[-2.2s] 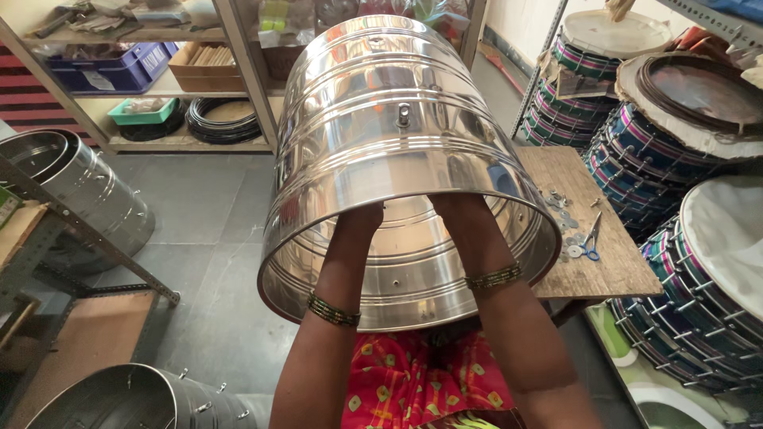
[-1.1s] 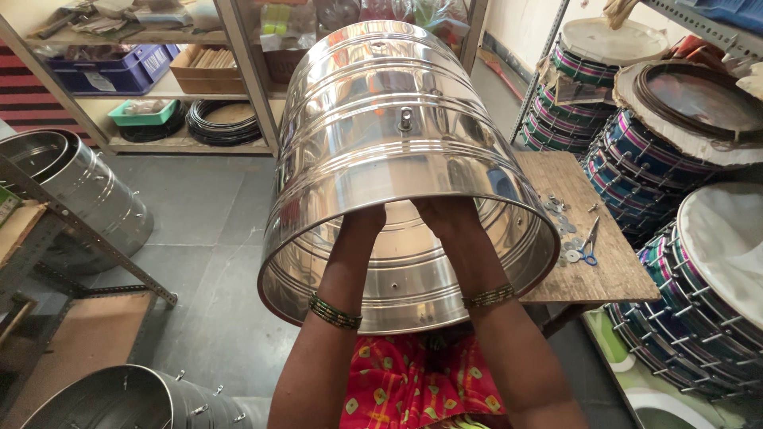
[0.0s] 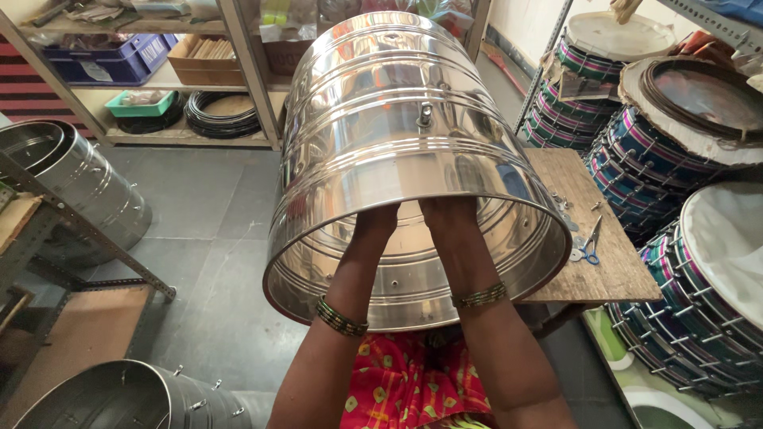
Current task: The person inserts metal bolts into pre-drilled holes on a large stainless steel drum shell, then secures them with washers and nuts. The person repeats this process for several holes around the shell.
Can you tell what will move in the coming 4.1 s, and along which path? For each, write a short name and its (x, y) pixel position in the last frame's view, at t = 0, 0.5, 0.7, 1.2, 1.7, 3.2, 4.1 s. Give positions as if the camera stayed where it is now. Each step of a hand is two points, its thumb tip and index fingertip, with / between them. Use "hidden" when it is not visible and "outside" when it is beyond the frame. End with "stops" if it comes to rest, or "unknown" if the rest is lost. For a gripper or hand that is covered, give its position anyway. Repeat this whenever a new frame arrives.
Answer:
large stainless steel drum shell: (409, 175) (416, 175) (415, 191) (414, 187) (409, 185) (416, 180) (414, 181)
left hand: (401, 182)/(397, 170) (472, 347)/(456, 310) (504, 147)/(482, 113) (432, 113)/(431, 115) (426, 126)/(422, 122) (423, 129)/(409, 123) (421, 131)/(410, 126)
right hand: (423, 173)/(431, 163) (418, 157)/(426, 141) (418, 152)/(425, 136) (424, 153)/(431, 135) (415, 158)/(421, 137) (388, 164)/(392, 143) (415, 153)/(395, 140)

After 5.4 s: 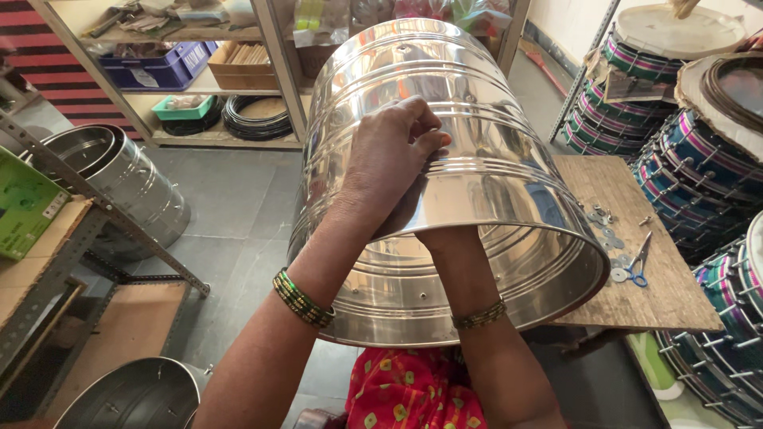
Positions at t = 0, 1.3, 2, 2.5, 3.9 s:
right hand: (422, 170)/(412, 156) (419, 177)/(411, 167) (450, 170)/(434, 161) (447, 170)/(431, 163) (432, 166)/(416, 155)

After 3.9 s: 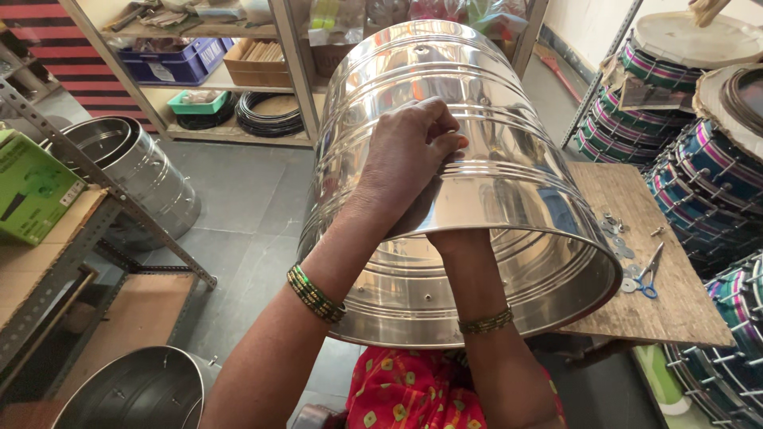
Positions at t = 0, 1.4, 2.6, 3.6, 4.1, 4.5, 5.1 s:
right hand: (445, 167)/(430, 156) (431, 181)/(436, 170) (425, 180)/(430, 169) (443, 166)/(425, 152) (458, 158)/(434, 143) (458, 164)/(437, 153) (454, 162)/(433, 149)

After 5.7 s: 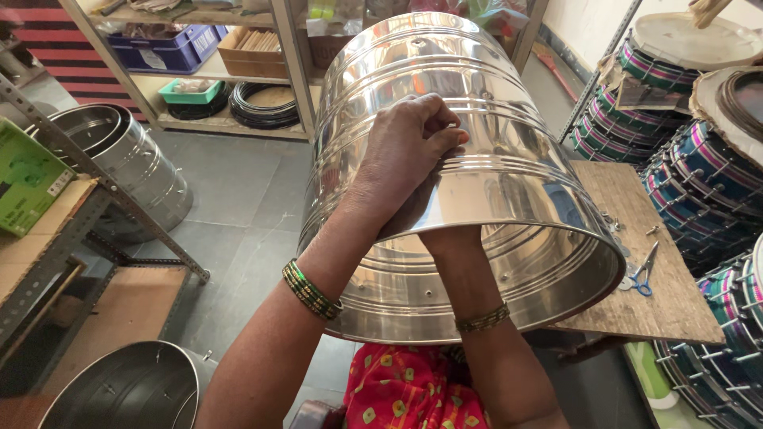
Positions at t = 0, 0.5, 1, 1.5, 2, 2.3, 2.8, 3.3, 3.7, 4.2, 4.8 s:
right hand: (420, 171)/(422, 154) (416, 173)/(424, 154) (447, 166)/(430, 154) (458, 156)/(435, 143) (462, 154)/(437, 136) (461, 154)/(437, 135) (440, 146)/(419, 131) (445, 160)/(430, 139) (423, 161)/(417, 140) (436, 159)/(424, 138) (447, 143)/(421, 126)

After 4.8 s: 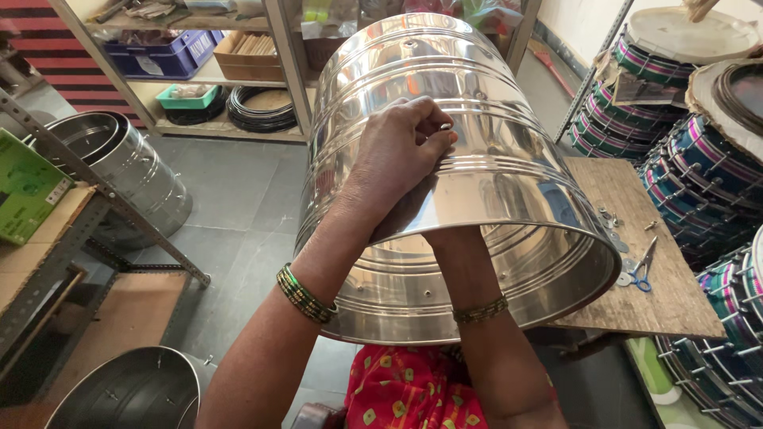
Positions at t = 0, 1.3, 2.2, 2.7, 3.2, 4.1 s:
right hand: (442, 145)/(416, 128) (438, 159)/(423, 141) (429, 159)/(417, 145) (440, 159)/(424, 138) (444, 157)/(421, 136) (436, 156)/(423, 135)

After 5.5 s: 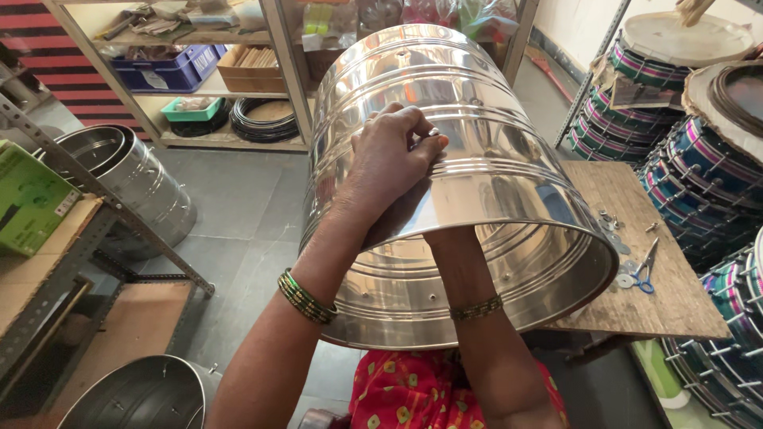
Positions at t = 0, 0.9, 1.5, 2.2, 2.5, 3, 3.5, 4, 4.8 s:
large stainless steel drum shell: (444, 188) (445, 188) (443, 186) (444, 194) (441, 190) (427, 197) (454, 189) (445, 196) (410, 208)
metal lug bolt: (434, 132) (434, 132) (433, 129) (332, 195) (332, 195) (332, 195) (332, 195) (332, 195) hidden
left hand: (441, 142)/(427, 137) (442, 141)/(428, 137) (443, 139)/(430, 134) (397, 143)/(384, 114) (353, 231)/(346, 175) (294, 250)/(285, 219) (317, 264)/(294, 227) (457, 188)/(428, 156) (366, 189)/(361, 204)
right hand: (443, 159)/(422, 150) (438, 166)/(421, 161) (417, 184)/(421, 173) (567, 274)/(564, 265) (574, 292)/(601, 275) (557, 280)/(572, 289) (599, 263)/(610, 250) (588, 266)/(593, 232) (684, 250)/(678, 242)

